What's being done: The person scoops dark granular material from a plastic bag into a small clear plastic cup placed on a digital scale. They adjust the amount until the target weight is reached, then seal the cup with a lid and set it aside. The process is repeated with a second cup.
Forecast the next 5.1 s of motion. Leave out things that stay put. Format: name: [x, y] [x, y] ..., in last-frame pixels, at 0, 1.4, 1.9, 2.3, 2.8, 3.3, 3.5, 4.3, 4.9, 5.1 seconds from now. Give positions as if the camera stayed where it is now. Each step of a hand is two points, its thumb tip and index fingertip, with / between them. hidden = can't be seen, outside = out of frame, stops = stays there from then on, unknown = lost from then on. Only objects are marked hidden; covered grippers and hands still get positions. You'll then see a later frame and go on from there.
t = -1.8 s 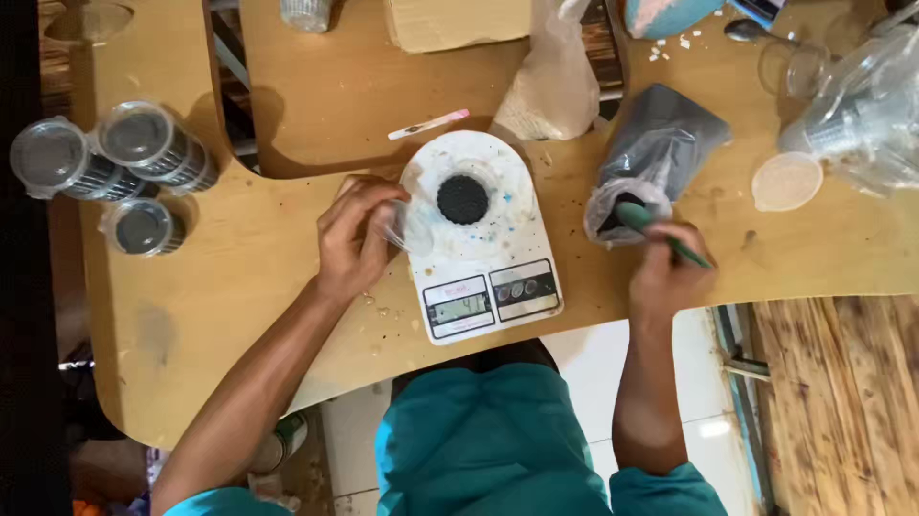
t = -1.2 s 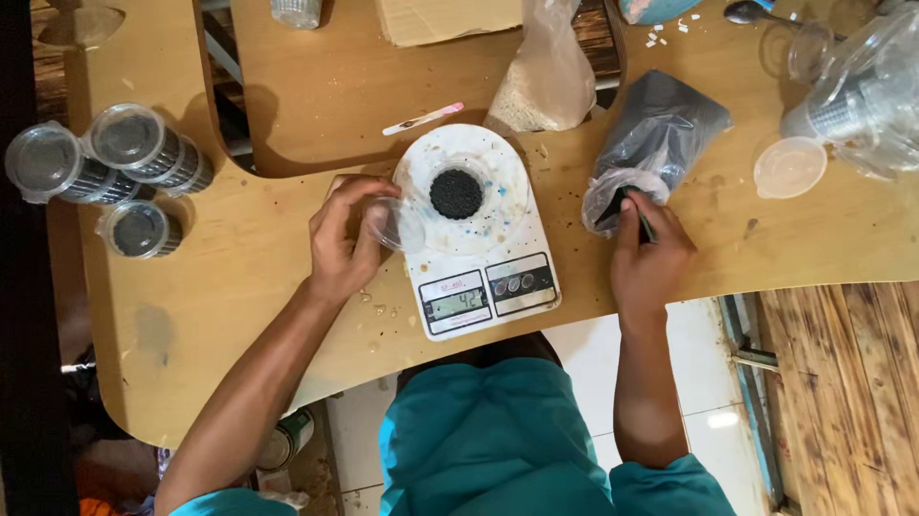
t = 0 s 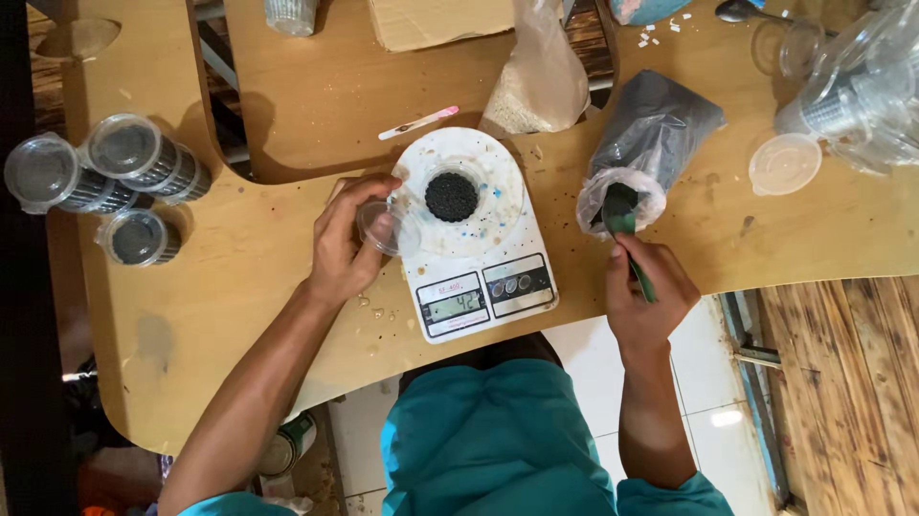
green plastic spoon: [629, 244] [640, 234] [639, 228] [631, 217] [631, 216] [628, 215] [629, 217] [553, 242] [557, 225] [610, 230]
right hand: [621, 244]/[616, 236] [630, 231]/[620, 232] [615, 218]/[604, 215] [620, 208]/[615, 198] [620, 209]/[614, 201] [621, 206]/[614, 194] [623, 211]/[617, 201] [544, 240]/[536, 234] [552, 230]/[548, 212] [605, 229]/[596, 233]

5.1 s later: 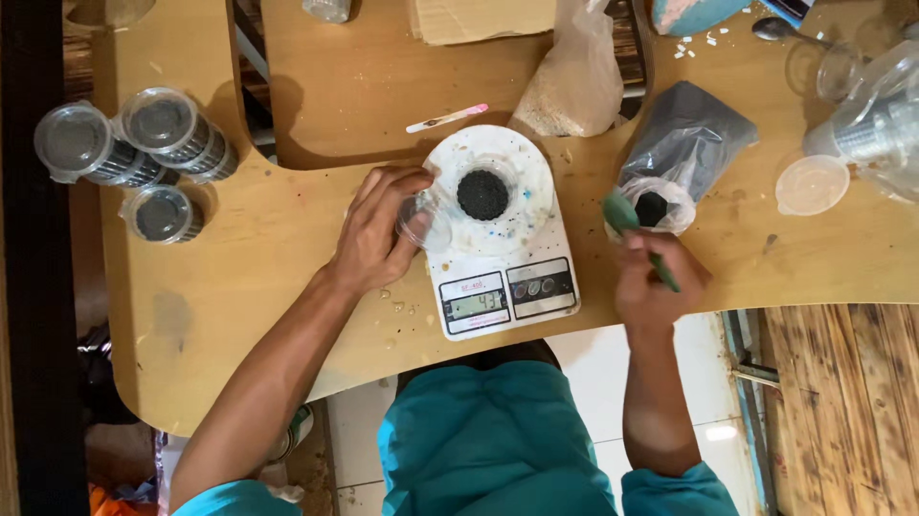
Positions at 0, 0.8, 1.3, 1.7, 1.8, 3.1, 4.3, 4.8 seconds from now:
green plastic spoon: [640, 238] [657, 233] [658, 229] [660, 230] [660, 232] [553, 224] [665, 232] [662, 238]
right hand: [637, 237]/[626, 241] [638, 222]/[640, 210] [641, 215]/[643, 206] [648, 220]/[650, 210] [648, 224]/[647, 215] [542, 223]/[536, 209] [652, 222]/[657, 209] [650, 234]/[651, 222]

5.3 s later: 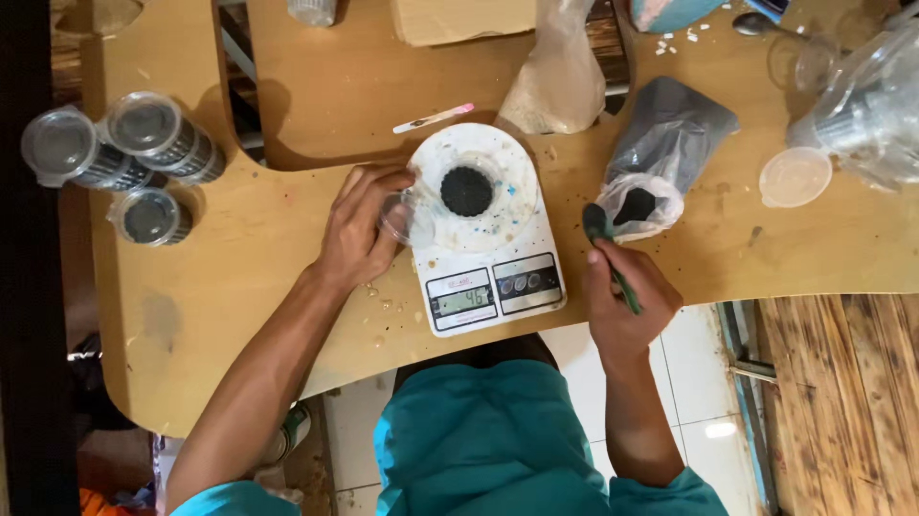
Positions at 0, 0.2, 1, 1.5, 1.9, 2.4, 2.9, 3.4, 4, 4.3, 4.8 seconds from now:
green plastic spoon: [610, 255] [572, 239] [630, 233] [663, 231] [660, 225] [654, 226] [651, 228] [654, 234] [572, 241] [496, 229] [630, 232]
right hand: [593, 249]/[594, 241] [555, 235]/[553, 225] [631, 231]/[615, 238] [648, 211]/[632, 222] [638, 210]/[641, 203] [638, 214]/[638, 204] [637, 211]/[635, 200] [644, 233]/[643, 221] [555, 239]/[551, 230] [492, 222]/[478, 209] [619, 234]/[618, 218]

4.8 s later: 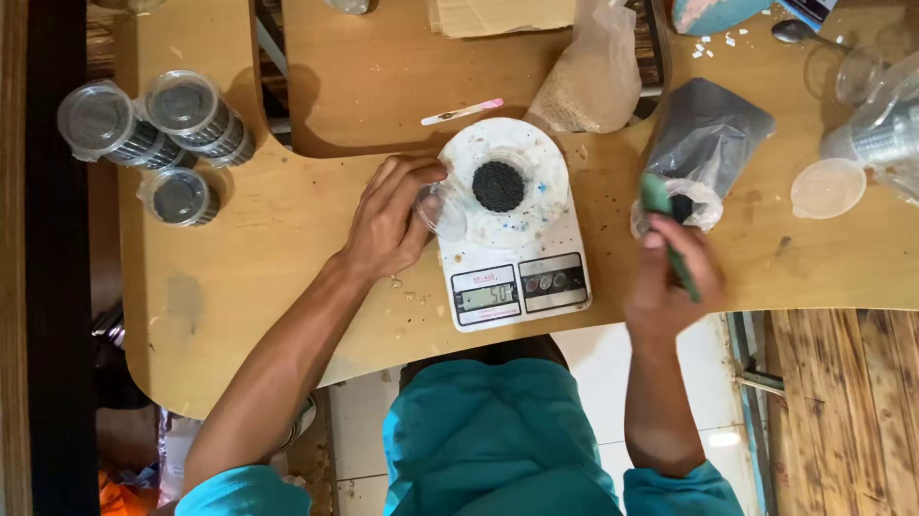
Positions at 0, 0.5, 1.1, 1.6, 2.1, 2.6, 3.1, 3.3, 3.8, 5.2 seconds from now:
green plastic spoon: [669, 234] [702, 249] [664, 239] [647, 239] stops
clear cup of dark granules: [498, 183] [498, 183] [498, 183] [498, 184] [500, 187] [488, 203] [475, 241] [472, 240] [471, 238] [470, 249]
clear round plastic lid: [441, 211] [438, 211] [441, 210] [443, 210] [448, 211] [456, 207] [472, 239] [469, 238] [469, 237] [470, 248]
left hand: [432, 197]/[443, 179] [433, 195]/[444, 177] [436, 198]/[447, 176] [449, 210]/[448, 180] [446, 215]/[450, 181] [446, 213]/[458, 183] [456, 226]/[473, 196] [452, 224]/[468, 193] [445, 219]/[467, 202] [450, 226]/[463, 209]
right hand: [654, 236]/[653, 219] [687, 243]/[687, 239] [643, 253]/[665, 232] [484, 235]/[532, 145] [485, 211]/[482, 175] [469, 230]/[508, 161] [458, 267]/[486, 210] [457, 267]/[470, 213] [456, 262]/[477, 202] [483, 217]/[474, 210]

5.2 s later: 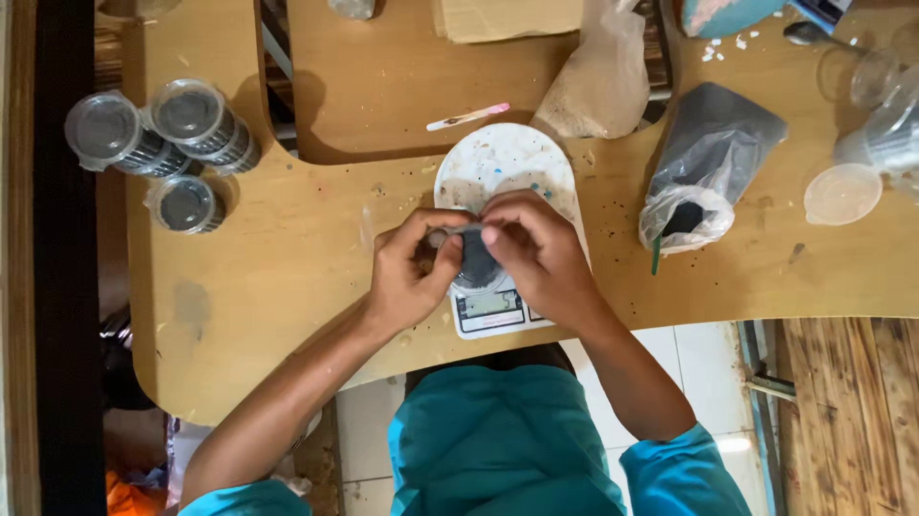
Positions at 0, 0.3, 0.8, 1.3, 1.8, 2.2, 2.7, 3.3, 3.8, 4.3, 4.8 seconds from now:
clear cup of dark granules: [477, 259] [468, 259] [463, 249] [462, 249] [456, 248] [457, 261] [451, 259] [470, 261] [418, 273] outside [56, 222]
clear round plastic lid: [477, 259] [468, 259] [462, 249] [460, 249] [456, 248] [457, 261] [451, 257] [470, 261] [417, 273] outside [57, 218]
left hand: [457, 237]/[470, 219] [453, 238]/[466, 224] [451, 227]/[457, 220] [454, 225]/[460, 215] [448, 222]/[455, 215] [460, 232]/[468, 226] [450, 224]/[459, 214] [472, 258]/[481, 215] [459, 282]/[456, 223] [154, 228]/[134, 191] [153, 208]/[124, 182]
right hand: [490, 229]/[481, 221] [487, 221]/[492, 245] [484, 225]/[483, 230] [464, 283]/[479, 224] [464, 283]/[472, 229] [489, 238]/[480, 227] [453, 285]/[474, 223] [502, 226]/[497, 215] [499, 236]/[497, 213] [622, 250]/[619, 240] [639, 262]/[636, 256]

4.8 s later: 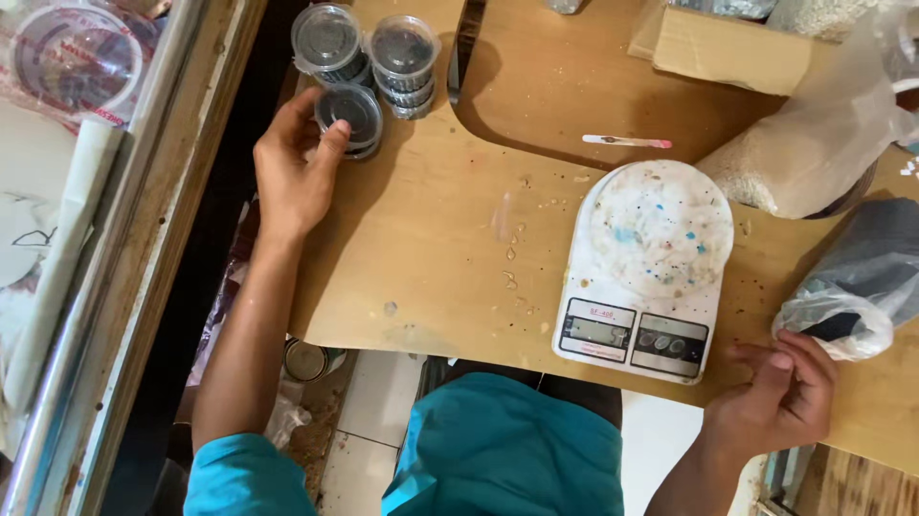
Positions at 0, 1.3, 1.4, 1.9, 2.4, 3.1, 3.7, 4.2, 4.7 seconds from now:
clear cup of dark granules: [349, 119] [508, 168] stops
clear round plastic lid: [347, 115] [499, 162] stops
empty clear plastic cup: hidden hidden hidden hidden hidden outside outside outside [890, 292]
left hand: [342, 125]/[327, 92] [521, 217]/[530, 211] [531, 211]/[540, 206] [529, 170]/[536, 166] [541, 177]/[548, 171] [539, 178]/[546, 173] [542, 180]/[550, 172] [544, 181]/[549, 176] [567, 212]/[561, 154]
right hand: [786, 354]/[778, 346] outside outside outside outside outside outside outside [872, 309]/[870, 297]

